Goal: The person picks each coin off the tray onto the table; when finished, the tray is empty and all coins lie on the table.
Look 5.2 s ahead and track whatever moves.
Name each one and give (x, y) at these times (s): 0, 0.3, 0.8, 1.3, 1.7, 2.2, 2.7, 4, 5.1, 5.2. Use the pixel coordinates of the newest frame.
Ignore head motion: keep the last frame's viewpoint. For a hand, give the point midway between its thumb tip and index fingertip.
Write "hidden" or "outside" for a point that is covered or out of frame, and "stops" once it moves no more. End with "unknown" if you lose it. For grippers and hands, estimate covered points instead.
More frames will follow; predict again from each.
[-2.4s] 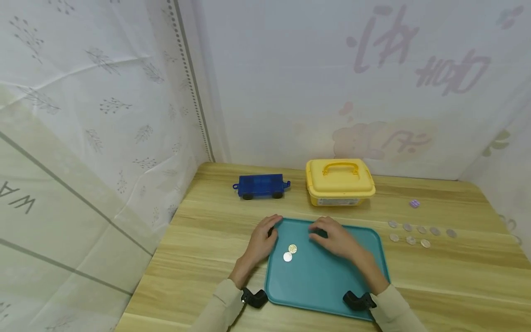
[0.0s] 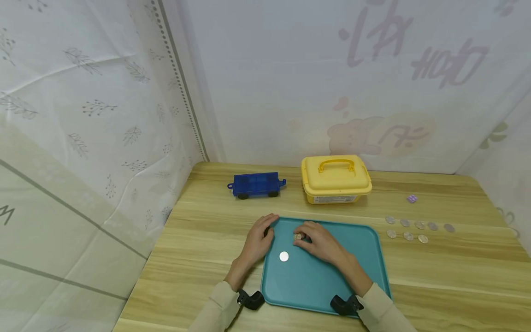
pale gold coin: (298, 237) (300, 235) (335, 223) (397, 229) (435, 235) (436, 240) stops
right hand: (288, 241) (291, 239) (328, 225) (388, 228) (428, 235) (432, 240) (433, 238) (322, 234) (280, 254) (278, 255)

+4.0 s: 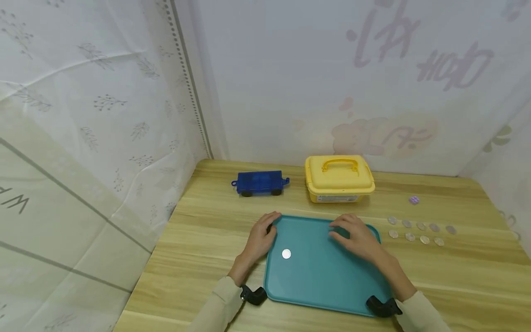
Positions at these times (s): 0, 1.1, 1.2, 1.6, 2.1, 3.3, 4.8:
silver coin: (286, 254) (286, 254) (286, 254) (281, 251) (282, 250) (288, 247) (452, 238)
right hand: (325, 233) (283, 251) (281, 253) (275, 254) (275, 254) (280, 253) (449, 242)

